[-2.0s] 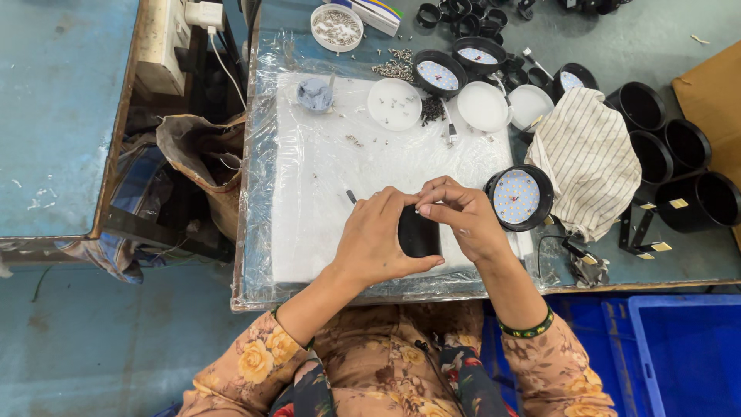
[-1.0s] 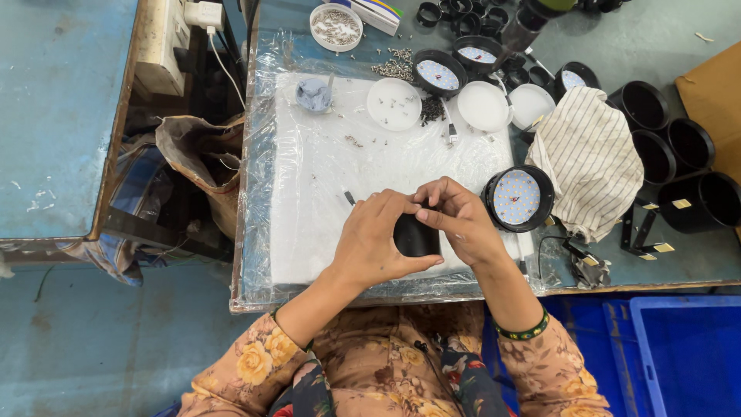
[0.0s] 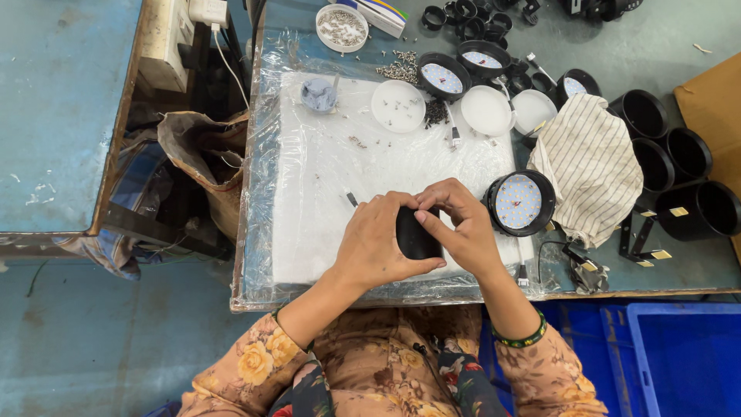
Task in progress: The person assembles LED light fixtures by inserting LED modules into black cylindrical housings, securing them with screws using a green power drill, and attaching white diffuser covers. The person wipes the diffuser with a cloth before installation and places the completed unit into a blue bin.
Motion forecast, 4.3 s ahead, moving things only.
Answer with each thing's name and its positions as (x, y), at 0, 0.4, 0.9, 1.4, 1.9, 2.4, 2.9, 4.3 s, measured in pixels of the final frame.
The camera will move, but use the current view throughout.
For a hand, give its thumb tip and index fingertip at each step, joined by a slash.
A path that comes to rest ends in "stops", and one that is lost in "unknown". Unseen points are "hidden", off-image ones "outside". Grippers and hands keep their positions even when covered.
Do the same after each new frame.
green electric screwdriver: hidden hidden outside (631, 113) (621, 156) (615, 159) (615, 157) (553, 93)
left hand: (439, 262)/(413, 204) (440, 262)/(414, 216) (439, 265)/(414, 219) (440, 251)/(409, 207) (441, 250)/(408, 209) (441, 251)/(409, 209) (442, 254)/(410, 205) (443, 251)/(415, 191)
right hand: (422, 216)/(424, 210) (424, 217)/(428, 211) outside (699, 149)/(556, 114) (678, 210)/(551, 151) (684, 214)/(551, 152) (669, 206)/(544, 150) (644, 141)/(500, 127)

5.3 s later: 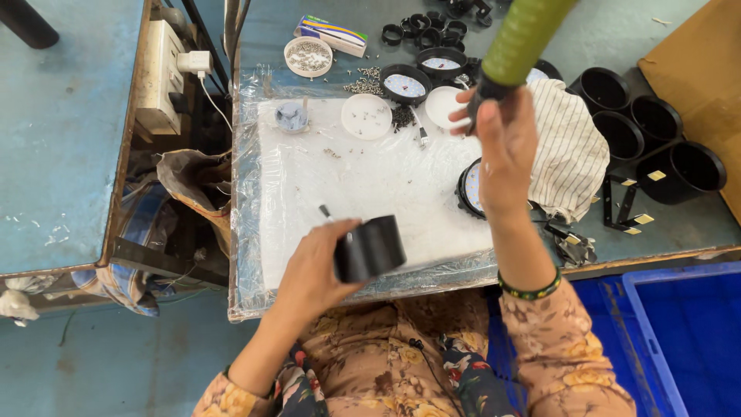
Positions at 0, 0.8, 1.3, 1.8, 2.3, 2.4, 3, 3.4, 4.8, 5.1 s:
black cylindrical light fixture with white diffuser: (370, 248) (382, 240) (392, 240) (434, 242) (492, 244) (484, 244) (451, 253) (452, 251) (639, 317) (664, 336)
green electric screwdriver: (521, 41) hidden hidden outside stops
left hand: (370, 280)/(355, 225) (350, 233)/(354, 217) (341, 226)/(389, 231) (378, 250)/(411, 235) (414, 250)/(422, 242) (417, 250)/(417, 236) (408, 267)/(410, 255) (402, 301)/(397, 304) (407, 310)/(401, 307) (414, 298)/(409, 295)
right hand: (487, 104)/(486, 86) (448, 235)/(427, 222) (445, 274)/(418, 245) (471, 260)/(440, 247) (536, 264)/(487, 265) (528, 266)/(482, 265) (483, 273)/(478, 262) (482, 264)/(471, 258) (689, 354)/(666, 341) (684, 343)/(676, 357)

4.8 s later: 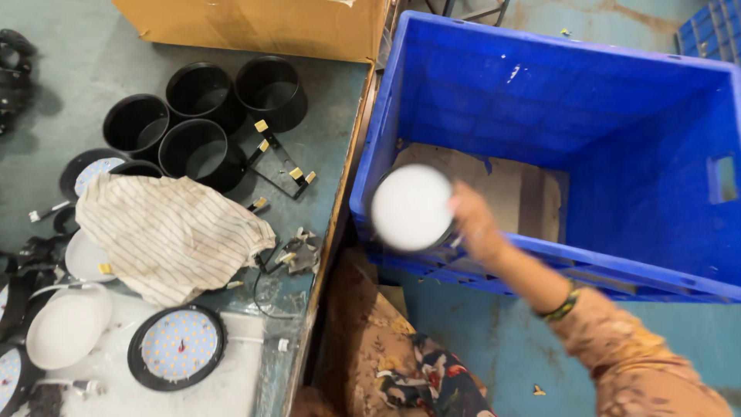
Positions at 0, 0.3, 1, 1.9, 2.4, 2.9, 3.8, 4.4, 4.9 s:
black cylindrical light fixture with white diffuser: (412, 208) (444, 163) hidden hidden hidden hidden hidden hidden hidden
round LED module with black rim: (179, 346) (179, 346) (179, 346) (179, 346) (179, 346) (179, 346) (179, 346) (179, 346) (177, 324)
left hand: (339, 385)/(334, 389) (329, 376)/(325, 379) (317, 378)/(313, 380) (336, 400)/(330, 396) outside/(362, 414) outside outside outside outside
right hand: (452, 201)/(441, 193) (453, 156)/(463, 161) (396, 228)/(398, 221) (462, 159)/(464, 140) (448, 195)/(439, 176) (314, 234)/(302, 221) (250, 218)/(242, 208) (236, 236)/(237, 224) (213, 268)/(216, 253)

